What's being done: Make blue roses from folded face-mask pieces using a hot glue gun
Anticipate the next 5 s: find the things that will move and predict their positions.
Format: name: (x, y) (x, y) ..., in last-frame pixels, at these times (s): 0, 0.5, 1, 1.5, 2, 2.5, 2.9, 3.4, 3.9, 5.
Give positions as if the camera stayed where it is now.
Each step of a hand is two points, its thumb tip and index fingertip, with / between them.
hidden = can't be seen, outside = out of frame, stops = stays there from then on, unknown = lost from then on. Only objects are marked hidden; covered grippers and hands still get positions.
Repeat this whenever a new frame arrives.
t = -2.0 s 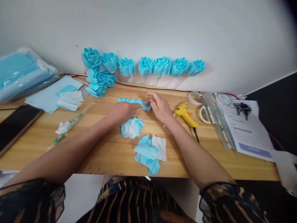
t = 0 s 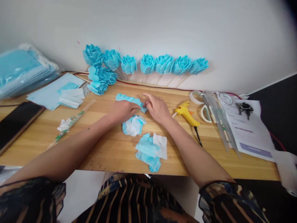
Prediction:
right hand: (148, 102)/(143, 94) (147, 103)/(141, 95) (147, 103)/(141, 95) (148, 103)/(141, 94) (145, 104)/(140, 99) (145, 103)/(140, 101) (151, 99)/(146, 98) (149, 100)/(145, 101) (150, 99)/(147, 99) (145, 101)/(142, 101)

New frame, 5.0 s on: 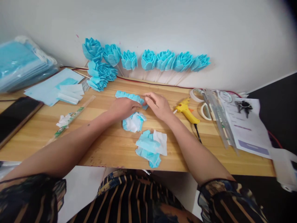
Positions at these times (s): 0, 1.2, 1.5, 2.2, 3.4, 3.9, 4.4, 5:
right hand: (146, 98)/(142, 98) (149, 94)/(145, 91) (149, 94)/(145, 91) (146, 96)/(142, 96) (149, 98)/(146, 99) (150, 96)/(149, 103) (150, 97)/(149, 103) (148, 98)/(148, 107)

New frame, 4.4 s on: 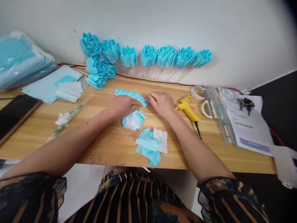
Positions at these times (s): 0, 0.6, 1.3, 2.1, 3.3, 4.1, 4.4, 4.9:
left hand: (135, 104)/(140, 104) (135, 104)/(140, 105) (134, 104)/(140, 104) (134, 104)/(140, 104) (135, 104)/(140, 104) (134, 104)/(140, 105) (132, 93)/(136, 91) (129, 89)/(126, 94)
right hand: (150, 95)/(149, 101) (149, 96)/(148, 105) (150, 94)/(148, 102) (150, 93)/(147, 96) (151, 93)/(146, 91) (152, 95)/(147, 95) stops

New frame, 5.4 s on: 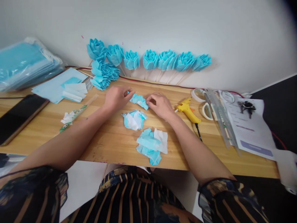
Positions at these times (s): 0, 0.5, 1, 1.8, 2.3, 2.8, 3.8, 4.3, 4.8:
pleated blue mask petal strip: (136, 99) (142, 92) (141, 86) (132, 85) (134, 86) (138, 92) (139, 97) (135, 102) (139, 101)
left hand: (133, 92)/(130, 97) (142, 97)/(137, 107) (133, 82)/(140, 90) (133, 86)/(131, 85) (136, 88)/(132, 88) (132, 79)/(131, 87) (132, 82)/(134, 90) (137, 88)/(135, 94) (135, 87)/(134, 95)
right hand: (148, 102)/(147, 103) (153, 92)/(155, 88) (152, 93)/(151, 84) (147, 100)/(145, 88) (150, 93)/(143, 88) (150, 94)/(146, 98) (149, 98)/(147, 104) (147, 100)/(146, 107) (150, 95)/(146, 105)

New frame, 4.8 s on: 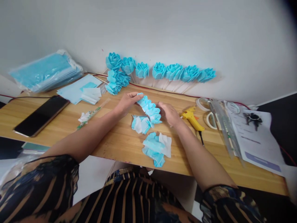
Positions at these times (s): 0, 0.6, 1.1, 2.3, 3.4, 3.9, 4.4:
pleated blue mask petal strip: (150, 108) (148, 107) (149, 106) (151, 104) (152, 104) (154, 103) (154, 106)
left hand: (145, 95)/(142, 102) (140, 89)/(141, 104) (141, 90)/(142, 104) (149, 100)/(143, 108) (151, 106)/(147, 111) stops
right hand: (157, 102)/(152, 111) (152, 107)/(151, 113) (153, 106)/(153, 113) (157, 101)/(157, 111) (157, 101)/(158, 110) (163, 97)/(160, 109) (158, 100)/(157, 109)

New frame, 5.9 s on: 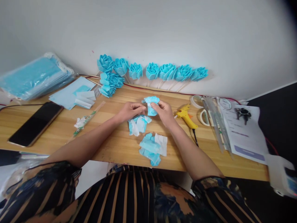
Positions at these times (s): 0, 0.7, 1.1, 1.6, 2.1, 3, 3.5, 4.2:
pleated blue mask petal strip: (151, 105) (149, 104) (149, 104) (147, 104) (144, 101) (146, 101) (147, 102) (145, 100)
left hand: (147, 109)/(144, 115) (147, 106)/(145, 111) (147, 106)/(145, 111) (145, 104)/(139, 109) (142, 99)/(139, 106) (147, 106)/(140, 109) (148, 110)/(143, 110) (146, 106)/(140, 107)
right hand: (151, 104)/(149, 106) (151, 104)/(149, 112) (147, 108)/(147, 111) (151, 105)/(149, 113) (148, 107)/(146, 111) (145, 110)/(146, 109) (147, 109)/(147, 109) (149, 105)/(149, 109)

